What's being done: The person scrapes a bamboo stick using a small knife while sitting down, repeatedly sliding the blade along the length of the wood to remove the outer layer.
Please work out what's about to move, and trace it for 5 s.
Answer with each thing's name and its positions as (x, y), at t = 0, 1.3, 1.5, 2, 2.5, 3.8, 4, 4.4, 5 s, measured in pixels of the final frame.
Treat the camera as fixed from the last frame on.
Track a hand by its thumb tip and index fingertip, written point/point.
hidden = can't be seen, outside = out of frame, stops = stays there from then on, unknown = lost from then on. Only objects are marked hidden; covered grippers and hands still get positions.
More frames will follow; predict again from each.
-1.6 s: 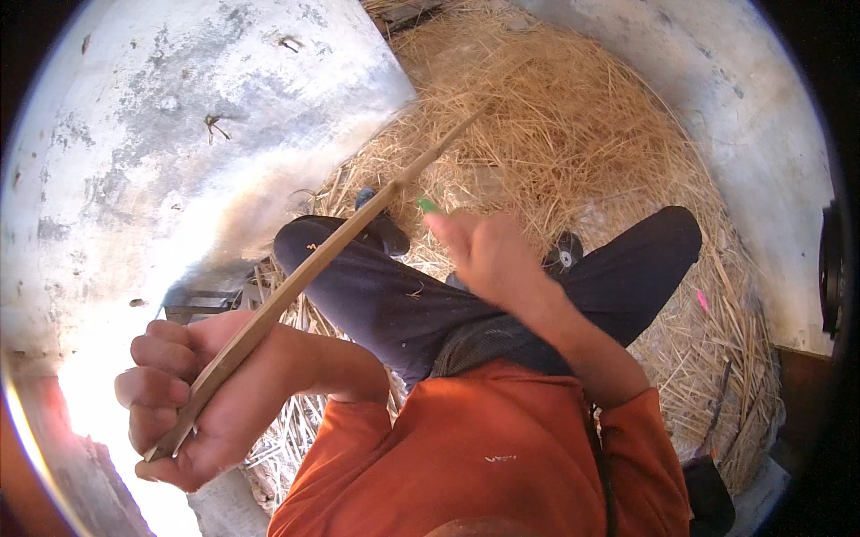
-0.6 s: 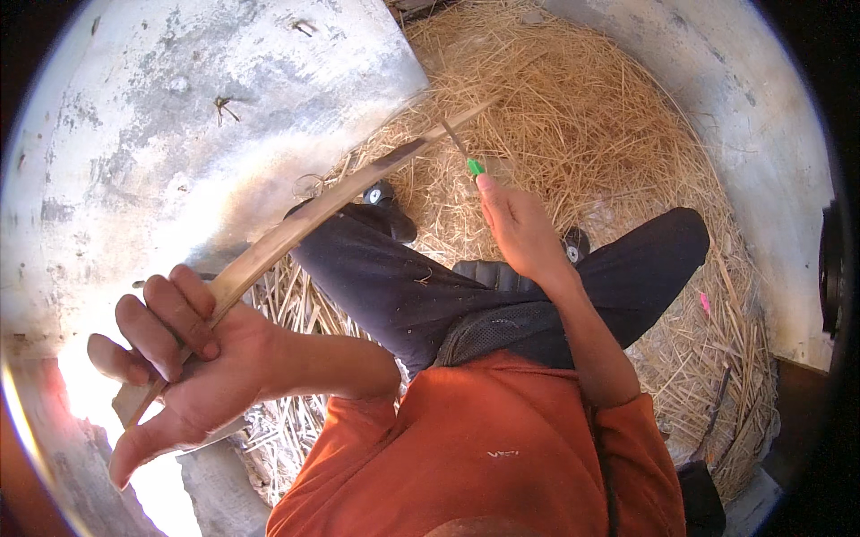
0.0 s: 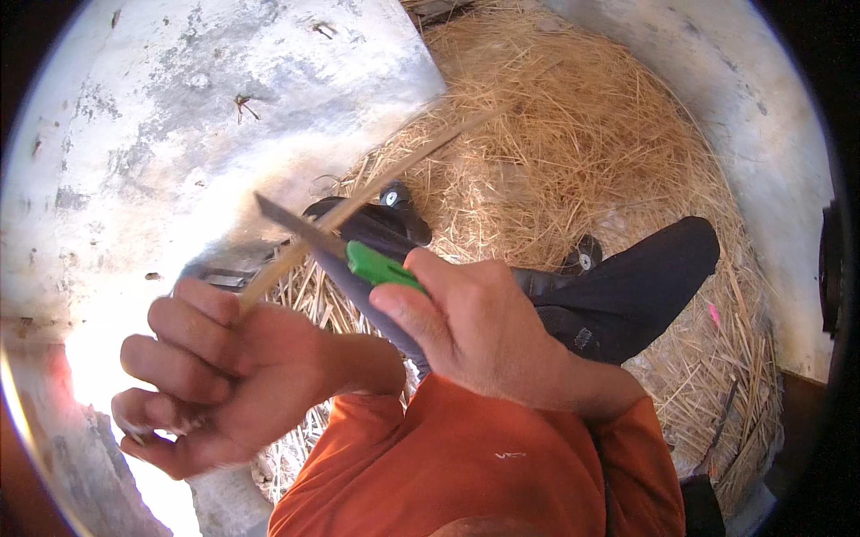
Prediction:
long bamboo stick: (336, 217) (314, 278) (332, 254) (330, 228) (358, 219) (319, 233) (338, 226) (330, 232) (335, 226)
green-handled knife: (365, 262) (392, 263) (394, 255) (556, 185) (396, 213) (358, 239) (378, 225) (425, 205) (527, 193)
left hand: (132, 454)/(189, 415) (168, 420)/(227, 395) (168, 395)/(242, 384) (164, 401)/(218, 364) (190, 416)/(175, 386) (174, 401)/(219, 367) (184, 404)/(229, 369) (165, 388)/(216, 353) (180, 417)/(233, 367)
right hand: (379, 301)/(421, 302) (405, 319)/(452, 317) (396, 298)/(452, 294) (562, 203)/(558, 240) (415, 234)/(442, 240) (371, 267)/(399, 265) (391, 249)/(419, 251) (435, 222)/(453, 221) (528, 213)/(526, 225)

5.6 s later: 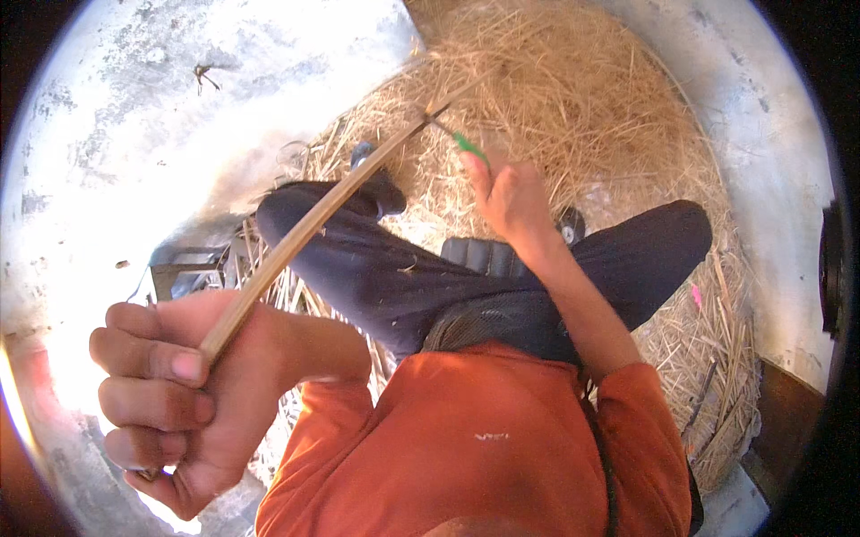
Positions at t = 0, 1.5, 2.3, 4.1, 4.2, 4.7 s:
long bamboo stick: (313, 222) (332, 240) (350, 225) (330, 169) (330, 187) (329, 201)
green-handled knife: (462, 142) (410, 195) (425, 179) hidden (527, 134) (436, 134)
left hand: (148, 476)/(152, 447) (181, 506)/(213, 457) (181, 509)/(208, 486) (126, 484)/(155, 418) (131, 472)/(163, 422) (135, 463)/(158, 429)
right hand: (469, 159)/(485, 169) (437, 221)/(450, 225) (443, 190)/(459, 199) (553, 158)/(560, 171) (535, 168)/(536, 183) (439, 168)/(441, 171)

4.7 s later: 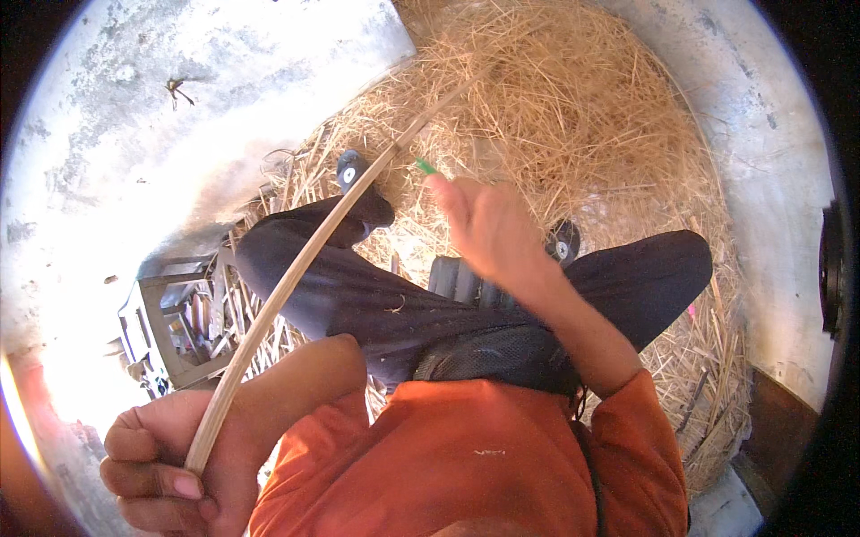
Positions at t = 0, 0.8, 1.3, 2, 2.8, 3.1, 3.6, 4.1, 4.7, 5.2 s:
long bamboo stick: (302, 262) (351, 262) (319, 272) (327, 255) (277, 322) (276, 350) (271, 373) (288, 337) (253, 351) (261, 353)
green-handled knife: (425, 166) (443, 187) (407, 212) (429, 170) (343, 321) (338, 372) (345, 325) (409, 213) (390, 233) (346, 273)
left hand: outside/(171, 513) outside/(227, 521) (192, 530)/(222, 509) (196, 523)/(206, 496) outside/(224, 515) outside/(233, 509) outside/(233, 507) outside/(227, 503) (187, 533)/(213, 499) (191, 536)/(218, 497)
right hand: (427, 209)/(430, 208) (447, 223)/(455, 237) (426, 221)/(447, 240) (447, 174)/(467, 192) (345, 362)/(392, 349) (337, 402)/(384, 385) (371, 336)/(394, 327) (418, 246)/(431, 257) (396, 274)/(414, 285) (381, 298)/(402, 300)

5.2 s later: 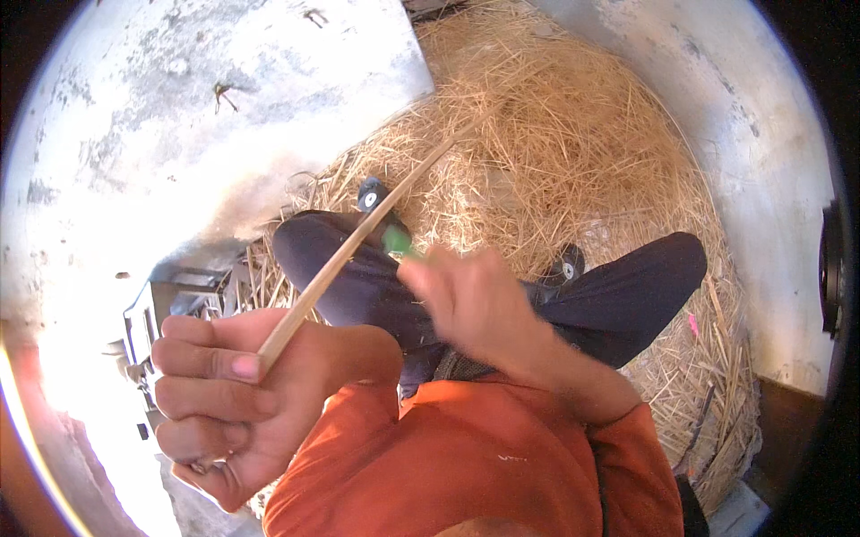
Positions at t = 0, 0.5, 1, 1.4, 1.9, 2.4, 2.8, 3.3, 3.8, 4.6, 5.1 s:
long bamboo stick: (343, 255) (355, 249) (338, 227) (331, 247) (335, 269) (319, 310) (359, 277) (362, 224) (366, 229) (371, 252) (354, 248)
green-handled knife: (396, 240) (429, 205) (410, 203) (414, 207) (392, 225) (409, 215) (441, 209) (540, 180) (511, 181) (426, 243) (514, 211)
left hand: (198, 462)/(248, 416) (191, 455)/(243, 406) (164, 424)/(216, 378) (164, 434)/(216, 390) (178, 441)/(230, 396) (172, 449)/(228, 390) (184, 463)/(244, 408) (178, 452)/(228, 404) (166, 311)/(172, 417) (216, 468)/(274, 440) (184, 461)/(243, 410)
right hand: (428, 260)/(441, 270) (450, 221)/(449, 231) (422, 220)/(435, 225) (423, 225)/(435, 232) (397, 256)/(428, 259) (418, 242)/(441, 256) (444, 227)/(453, 244) (536, 198)/(539, 217) (507, 200)/(521, 217) (426, 263)/(456, 258) (516, 235)/(516, 254)

